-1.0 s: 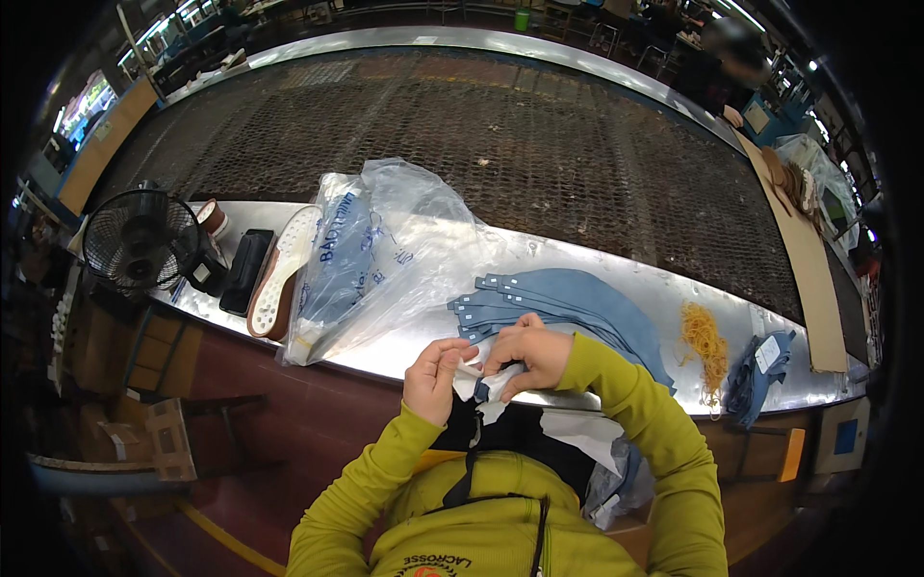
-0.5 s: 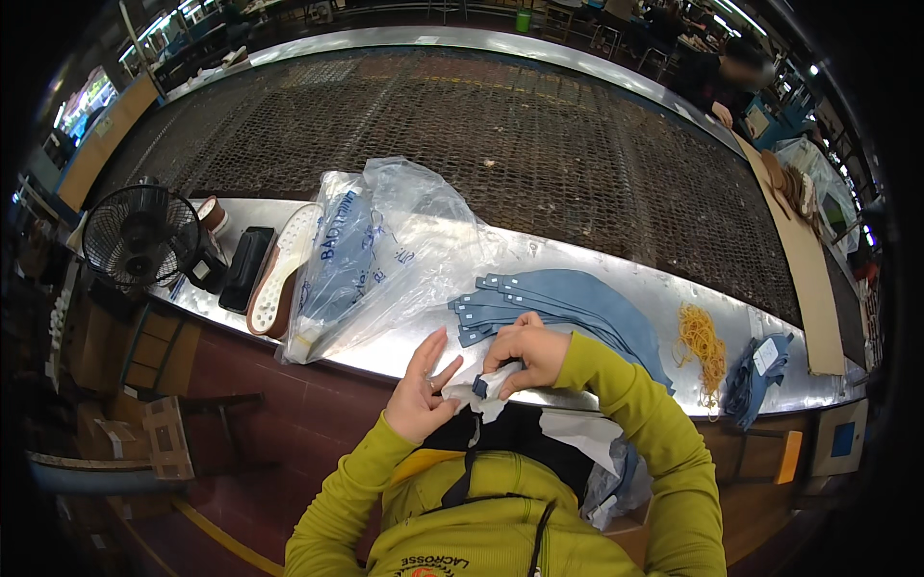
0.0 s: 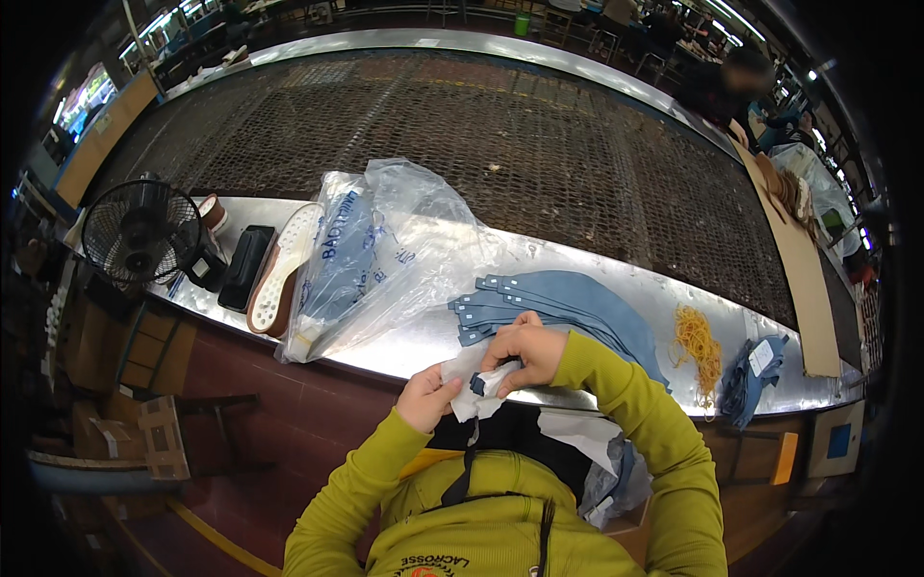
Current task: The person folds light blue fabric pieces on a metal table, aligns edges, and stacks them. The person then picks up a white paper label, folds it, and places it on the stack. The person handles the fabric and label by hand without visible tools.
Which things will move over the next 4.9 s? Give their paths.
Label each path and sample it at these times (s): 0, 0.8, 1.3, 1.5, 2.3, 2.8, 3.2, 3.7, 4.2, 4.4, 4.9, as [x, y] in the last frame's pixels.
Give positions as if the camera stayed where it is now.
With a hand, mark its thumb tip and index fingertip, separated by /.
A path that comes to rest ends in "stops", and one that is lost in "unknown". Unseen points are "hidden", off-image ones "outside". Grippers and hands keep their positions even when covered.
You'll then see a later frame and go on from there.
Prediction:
white paper label: [474, 387] [474, 389] [467, 397] [465, 394] [462, 390] [462, 386] [461, 351] [451, 346] stops
aligned stack of light blue fabric pieces: [570, 332] [573, 340] [571, 354] [572, 361] [571, 364] [576, 357] [559, 357] [574, 359] [555, 359] stops
left hand: [462, 374]/[473, 368] [472, 385]/[478, 380] [469, 399]/[469, 371] [467, 399]/[470, 369] [457, 376]/[466, 370] [476, 395]/[461, 365] [484, 363]/[465, 342] [466, 351]/[456, 339] [460, 346]/[450, 334] stops
right hand: [502, 402]/[488, 380] [479, 388]/[465, 360] [478, 384]/[473, 380] [486, 396]/[476, 387] [478, 397]/[478, 389] [474, 384]/[472, 367] [473, 366]/[481, 353] [459, 344]/[475, 339] [706, 378]/[709, 378] [708, 362]/[710, 360] [691, 335]/[693, 335]

